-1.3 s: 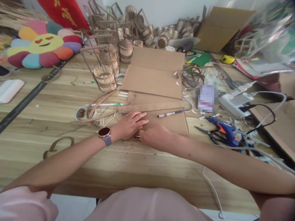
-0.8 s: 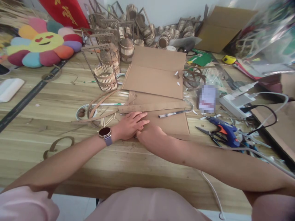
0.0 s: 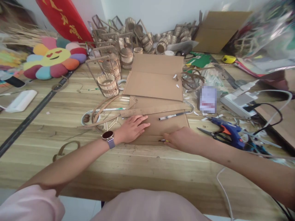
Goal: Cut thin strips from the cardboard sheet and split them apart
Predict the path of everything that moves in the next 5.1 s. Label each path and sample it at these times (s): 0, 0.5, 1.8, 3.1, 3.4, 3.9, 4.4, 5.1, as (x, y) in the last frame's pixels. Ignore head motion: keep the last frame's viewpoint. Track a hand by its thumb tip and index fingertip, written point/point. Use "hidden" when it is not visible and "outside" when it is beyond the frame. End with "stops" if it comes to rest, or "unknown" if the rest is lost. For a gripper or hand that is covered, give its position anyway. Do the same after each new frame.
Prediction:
yellow and black utility knife: (167, 141) (147, 143) (161, 141) hidden hidden (158, 141) (174, 139) (164, 141)
left hand: (143, 129)/(148, 125) (147, 130)/(153, 126) (145, 131)/(152, 126) (141, 133)/(152, 127) (141, 133)/(152, 127) (142, 134)/(152, 127) (146, 137)/(152, 127) (143, 134)/(152, 127)
right hand: (168, 141)/(168, 140) (148, 144)/(151, 140) (153, 143)/(144, 139) (146, 142)/(144, 143) (148, 142)/(143, 142) (151, 144)/(142, 142) (160, 141)/(155, 140) (145, 142)/(144, 145)

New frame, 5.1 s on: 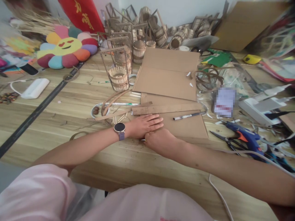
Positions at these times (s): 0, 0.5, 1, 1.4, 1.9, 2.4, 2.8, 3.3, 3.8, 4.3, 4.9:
yellow and black utility knife: (173, 141) (165, 141) (189, 141) (195, 126) (190, 132) stops
small brown cardboard sheet: (174, 125) (174, 125) (174, 125) (172, 127) (169, 123) (165, 126) (165, 126) (165, 127) (164, 126) (164, 126) (164, 131)
left hand: (151, 132)/(161, 126) (151, 132)/(162, 126) (155, 135)/(162, 126) (157, 137)/(159, 126) (151, 138)/(156, 136) (145, 136)/(149, 137) (144, 134)/(148, 137) (144, 135)/(147, 137) (153, 149)/(147, 138) (145, 137)/(147, 140) (145, 150)/(152, 143)
right hand: (154, 140)/(152, 142) (154, 144)/(149, 140) (171, 141)/(170, 143) (181, 124)/(184, 121) (187, 140)/(183, 136) (181, 143)/(175, 141) (182, 143)/(173, 140) (183, 144)/(172, 139) (177, 146)/(172, 137) (188, 146)/(179, 140) (191, 152)/(183, 144)

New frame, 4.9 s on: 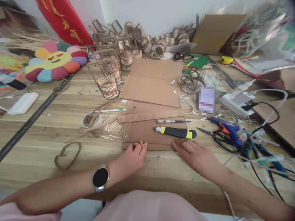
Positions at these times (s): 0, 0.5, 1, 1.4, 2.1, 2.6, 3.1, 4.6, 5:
yellow and black utility knife: (176, 133) (183, 131) (218, 145) (227, 159) (216, 153) (217, 157) (216, 163) (213, 166) (211, 167)
left hand: (137, 153)/(145, 145) (137, 153)/(145, 146) (136, 153)/(144, 146) (139, 149)/(151, 145) (166, 156)/(171, 147) (166, 158)/(176, 150) (166, 158)/(176, 151) (172, 155)/(179, 148) (172, 155)/(179, 148)
right hand: (181, 150)/(173, 143) (188, 136)/(183, 127) (218, 145)/(218, 156) (222, 161)/(217, 152) (217, 159)/(207, 146) (217, 161)/(204, 149) (211, 167)/(200, 154) (211, 170)/(201, 158) (206, 169)/(197, 156)

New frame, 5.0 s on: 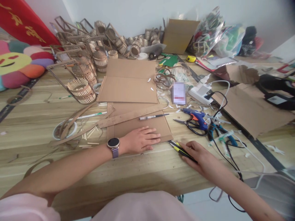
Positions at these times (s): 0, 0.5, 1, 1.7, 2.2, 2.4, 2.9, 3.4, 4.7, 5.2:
yellow and black utility knife: (184, 152) (181, 153) (175, 154) (160, 157) (155, 158) (147, 159) (141, 158) (130, 161) (127, 167) (140, 168)
left hand: (154, 149)/(160, 142) (154, 149)/(160, 141) (154, 149)/(161, 141) (148, 135)/(154, 139) (141, 135)/(151, 140) (145, 140)/(152, 140) (146, 142)/(152, 140) (146, 142)/(152, 140) (146, 143)/(152, 139) (144, 141)/(145, 142)
right hand: (183, 155)/(176, 145) (181, 155)/(173, 146) (177, 158)/(168, 148) (162, 161)/(154, 150) (157, 163)/(148, 151) (151, 163)/(142, 153) (145, 163)/(136, 153) (135, 167)/(128, 155) (134, 172)/(126, 163) (150, 149)/(156, 148)

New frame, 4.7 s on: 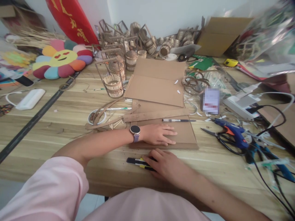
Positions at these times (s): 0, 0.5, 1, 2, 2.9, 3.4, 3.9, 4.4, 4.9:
yellow and black utility knife: (145, 164) (161, 170) stops
small brown cardboard sheet: (164, 133) (163, 133) (160, 122) (160, 121) (160, 121) (159, 120) (161, 118) stops
thin straight cardboard strip: hidden (167, 148) (161, 134) (160, 135) (161, 134) (153, 128) (166, 134) (161, 133) (151, 125)
left hand: (167, 145)/(173, 144) (166, 143)/(166, 144) (152, 132)/(154, 130) (147, 137)/(144, 139) (149, 140)/(148, 139) (141, 131)/(142, 134) (164, 136)/(163, 144) (165, 143)/(166, 142) (160, 135)/(157, 132)
right hand: (152, 171)/(145, 160) (173, 153)/(178, 154) (170, 135)/(172, 132) (172, 141)/(170, 141) (172, 138)/(172, 139) (182, 131)/(180, 131) (171, 135)/(168, 137) (169, 139)/(166, 137) (164, 156)/(164, 155)

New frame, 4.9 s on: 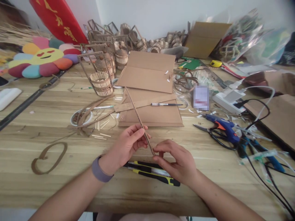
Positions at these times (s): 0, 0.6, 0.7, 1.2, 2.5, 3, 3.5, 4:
thin straight cardboard strip: (140, 121) (140, 114) (138, 111) (138, 101) (150, 104) (162, 105) (171, 107) (149, 120)
left hand: (149, 131)/(147, 130) (155, 141)/(150, 133) (154, 140)/(149, 132) (154, 142)/(149, 133) (154, 146)/(151, 155) (149, 148)/(149, 157) (146, 147)/(147, 153) (150, 145)/(148, 155)
right hand: (154, 156)/(154, 154) (157, 150)/(152, 151) (157, 148)/(152, 151) (155, 147)/(153, 153) (158, 148)/(159, 152) (157, 148)/(157, 152) (157, 145)/(156, 151) (157, 147)/(152, 145)

